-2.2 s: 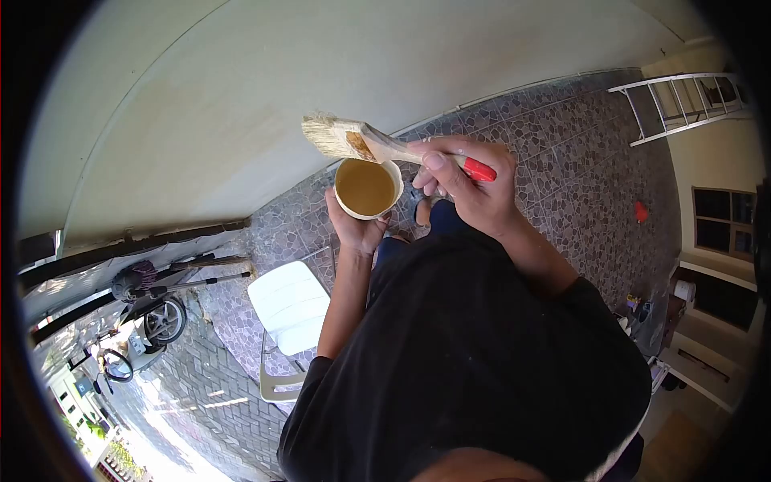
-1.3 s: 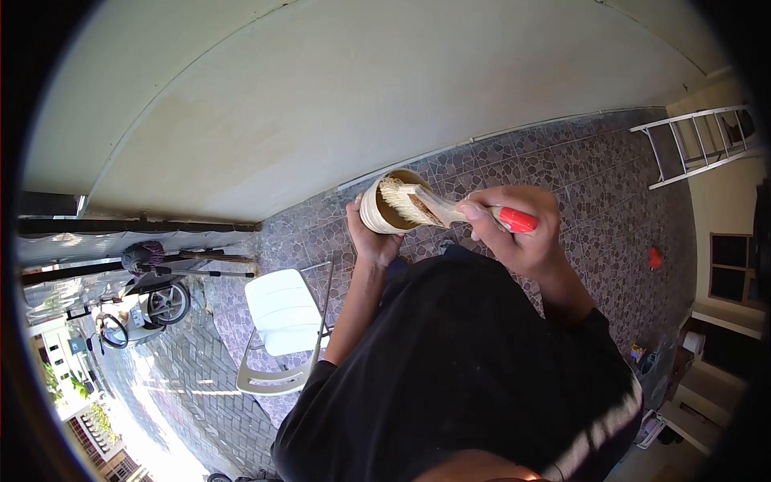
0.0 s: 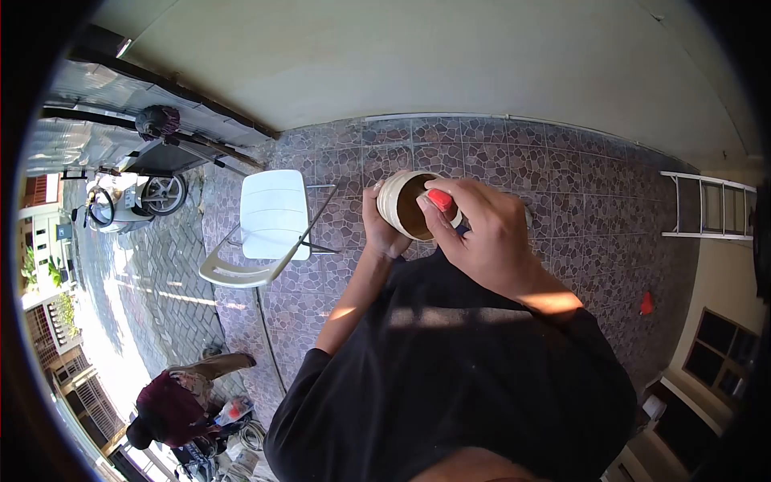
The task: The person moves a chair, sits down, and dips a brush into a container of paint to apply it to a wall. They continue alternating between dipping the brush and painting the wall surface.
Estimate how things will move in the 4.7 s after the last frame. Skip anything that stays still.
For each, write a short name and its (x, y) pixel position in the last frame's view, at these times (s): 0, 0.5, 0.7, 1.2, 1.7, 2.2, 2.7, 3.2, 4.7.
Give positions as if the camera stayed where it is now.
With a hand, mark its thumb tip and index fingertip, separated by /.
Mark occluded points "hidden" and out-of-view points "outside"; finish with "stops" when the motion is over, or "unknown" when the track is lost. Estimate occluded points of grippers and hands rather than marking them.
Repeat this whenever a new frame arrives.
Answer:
paintbrush with red-tipped handle: (437, 202) (306, 308) (293, 320) (326, 297) (255, 298) (204, 294) (203, 280) (228, 269) (393, 309)
cream plastic paint container: (408, 205) (323, 270) (316, 280) (314, 308) (248, 308) (198, 302) (197, 287) (221, 280) (379, 319)
white folding chair: (271, 225) (271, 225) (271, 225) (271, 225) (269, 224) (279, 217) (276, 205) (312, 182) (440, 173)
left hand: (373, 181)/(409, 172) (291, 255)/(319, 240) (284, 269)/(308, 257) (282, 303)/(305, 285) (227, 305)/(241, 293) (184, 297)/(193, 288) (181, 279)/(193, 270) (207, 274)/(217, 259) (344, 313)/(377, 299)
right hand: (425, 201)/(434, 189) (300, 308)/(305, 299) (295, 324)/(300, 317) (344, 317)/(338, 306) (280, 274)/(277, 267) (239, 275)/(261, 280) (248, 262)/(258, 262) (290, 199)/(306, 210) (418, 226)/(441, 219)

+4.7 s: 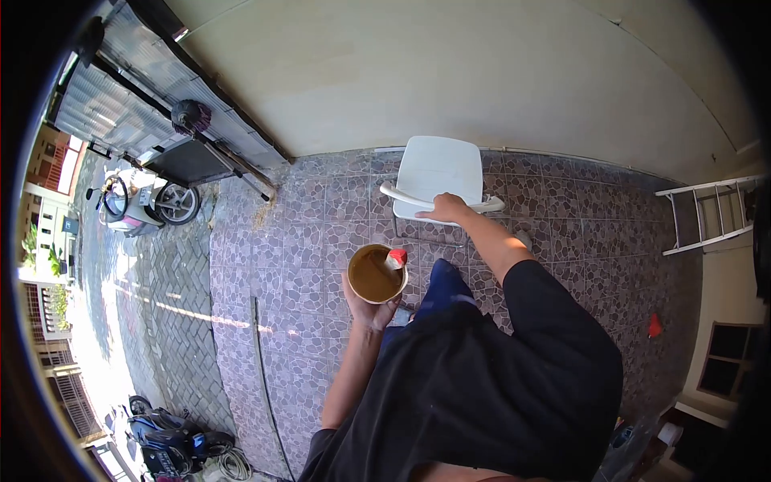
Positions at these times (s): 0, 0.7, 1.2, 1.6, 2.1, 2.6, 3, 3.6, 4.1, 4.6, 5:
paintbrush with red-tipped handle: (392, 263) (400, 287) (388, 273) (373, 253) (362, 233) (282, 244) (255, 240) (247, 234) (255, 189) (291, 114) (288, 82)
cream plastic paint container: (377, 274) (384, 299) (373, 284) (358, 264) (347, 240) (269, 248) (245, 246) (236, 239) (244, 195) (278, 119) (275, 86)
white folding chair: (440, 181) (415, 207) (412, 214) (415, 209) (411, 209) (396, 216) (393, 216) (412, 204) stops
left hand: (343, 266)/(376, 250) (354, 291)/(380, 274) (345, 276)/(376, 262) (336, 255)/(369, 241) (326, 231)/(356, 221) (252, 234)/(277, 233) (233, 236)/(256, 232) (223, 231)/(245, 225) (234, 185)/(254, 177) (273, 107)/(294, 103) (266, 78)/(282, 72)
right hand: (418, 214)/(440, 212) (410, 249)/(422, 242) (406, 266)/(418, 258) (398, 248)/(415, 252) (406, 250)/(418, 249) (350, 251)/(371, 247) (348, 249)/(369, 250) (383, 233)/(391, 234) (378, 219)/(387, 219) (350, 87)/(339, 103) (251, 53)/(266, 42)

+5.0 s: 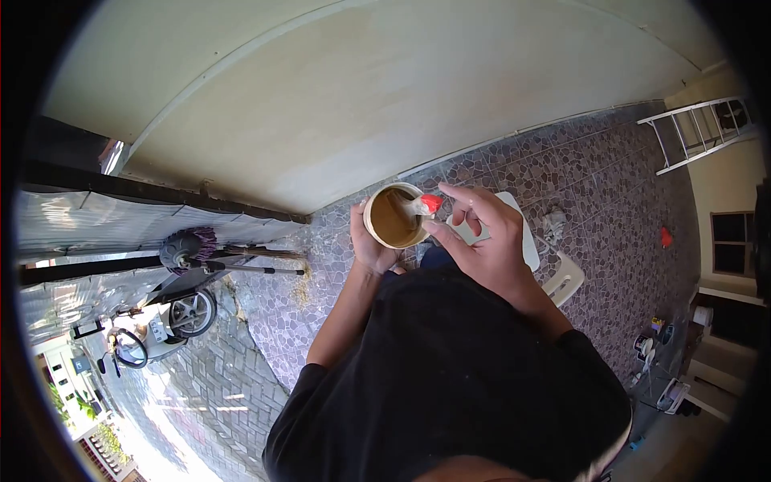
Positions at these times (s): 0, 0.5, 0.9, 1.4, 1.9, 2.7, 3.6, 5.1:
paintbrush with red-tipped handle: (418, 207) (367, 202) (347, 168) (356, 118) (332, 173) (368, 209) (433, 182) (480, 141)
cream plastic paint container: (395, 216) (364, 208) (356, 192) (363, 151) (346, 192) (377, 213) (415, 193) (459, 151)
left hand: (359, 200)/(395, 188) (332, 192)/(362, 179) (320, 184)/(346, 166) (334, 161)/(348, 135) (327, 206)/(332, 182) (365, 224)/(367, 208) (407, 203)/(413, 185) (443, 146)/(457, 141)
right hand: (429, 222)/(441, 189) (371, 206)/(382, 196) (348, 166)/(360, 158) (361, 119)/(363, 111) (334, 173)/(336, 164) (368, 207)/(369, 200) (433, 184)/(436, 177) (480, 139)/(483, 137)

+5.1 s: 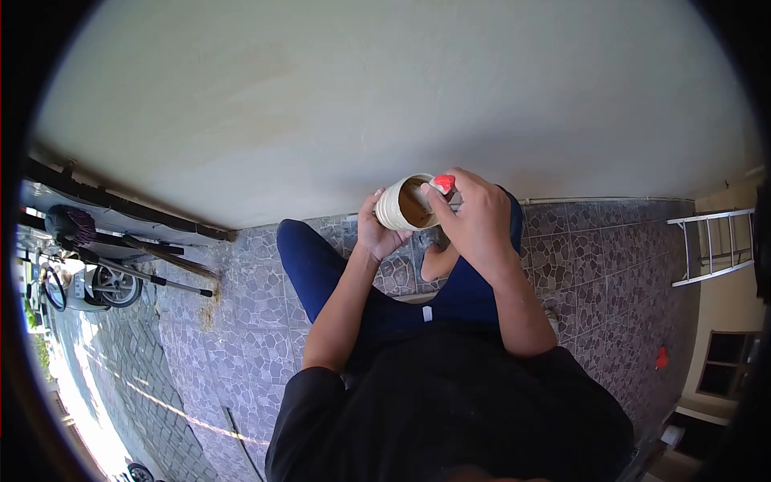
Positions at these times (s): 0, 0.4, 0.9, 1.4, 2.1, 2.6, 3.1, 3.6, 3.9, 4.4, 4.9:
paintbrush with red-tipped handle: (429, 192) (407, 203) (396, 206) (406, 195) (407, 213) (416, 210) (412, 212) stops
cream plastic paint container: (406, 205) (398, 205) (391, 196) (390, 205) (384, 228) stops
left hand: (378, 188)/(408, 185) (367, 194)/(397, 189) (355, 192)/(382, 182) (360, 196)/(390, 189) (365, 198)/(386, 202) (361, 200)/(391, 197) (359, 202)/(389, 198) stops
right hand: (430, 188)/(440, 186) (418, 219)/(417, 203) (413, 225)/(403, 203) (412, 194)/(420, 193) (421, 201)/(412, 201) (429, 203)/(427, 203) (433, 196)/(421, 203) (414, 210)/(417, 210) (410, 209)/(417, 214) (417, 206)/(418, 206) (417, 208)/(419, 211)

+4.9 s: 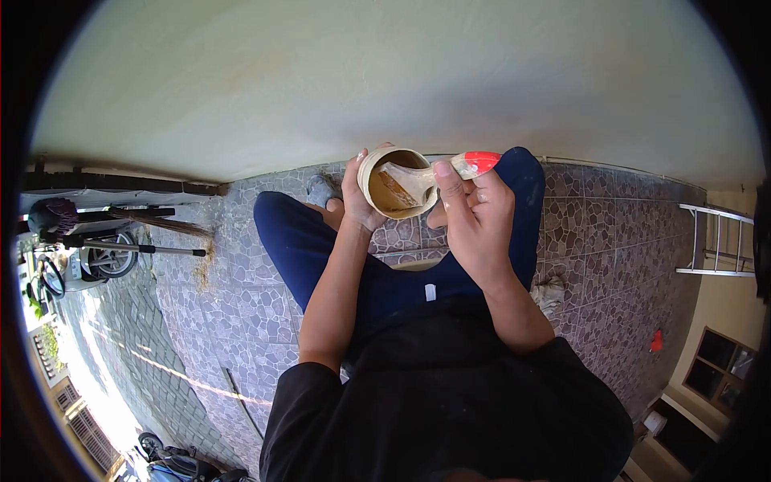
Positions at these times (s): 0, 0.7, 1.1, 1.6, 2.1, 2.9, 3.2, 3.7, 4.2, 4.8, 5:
paintbrush with red-tipped handle: (425, 178) (429, 176) (427, 179) (422, 184) (424, 179) (437, 134) (440, 143) (453, 142) (454, 154) (471, 141) (468, 142)
cream plastic paint container: (395, 183) (396, 184) (393, 187) (388, 191) (390, 187) (389, 162) (392, 164) (397, 165) (400, 166) (394, 160) (394, 159)
right hand: (435, 170)/(436, 173) (439, 169)/(440, 173) (440, 170)/(439, 172) (432, 177)/(435, 178) (433, 174)/(437, 175) (453, 108)/(469, 112) (446, 126)/(454, 117) (449, 134)/(454, 132) (449, 156)/(452, 143) (473, 134)/(472, 128) (473, 137)/(473, 125)

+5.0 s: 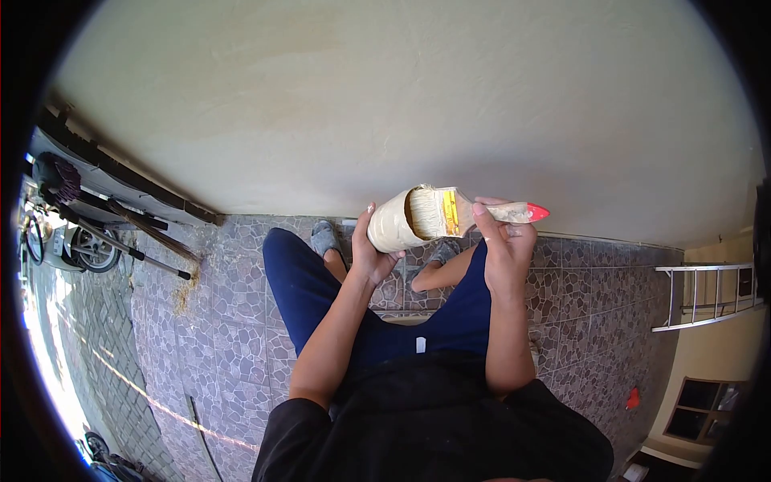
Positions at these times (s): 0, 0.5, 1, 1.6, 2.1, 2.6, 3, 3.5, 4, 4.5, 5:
paintbrush with red-tipped handle: (475, 212) (466, 203) (445, 194) (494, 60) hidden hidden hidden hidden hidden hidden hidden
cream plastic paint container: (402, 221) (393, 217) (384, 211) (374, 153) (360, 31) (358, 45) (345, 57) (355, 58) (355, 60) (351, 68) (362, 67)
left hand: (368, 205)/(397, 207) (360, 201)/(390, 202) (351, 200)/(382, 196) (332, 163)/(377, 146) (308, 52)/(365, 27) (310, 69)/(362, 43) (302, 81)/(350, 53) (310, 82)/(364, 55) (311, 84)/(362, 56) (307, 94)/(357, 64) (318, 88)/(373, 63)
right hand: (479, 209)/(480, 199) (473, 197)/(470, 189) (458, 187)/(451, 184) (511, 65)/(504, 55) unknown

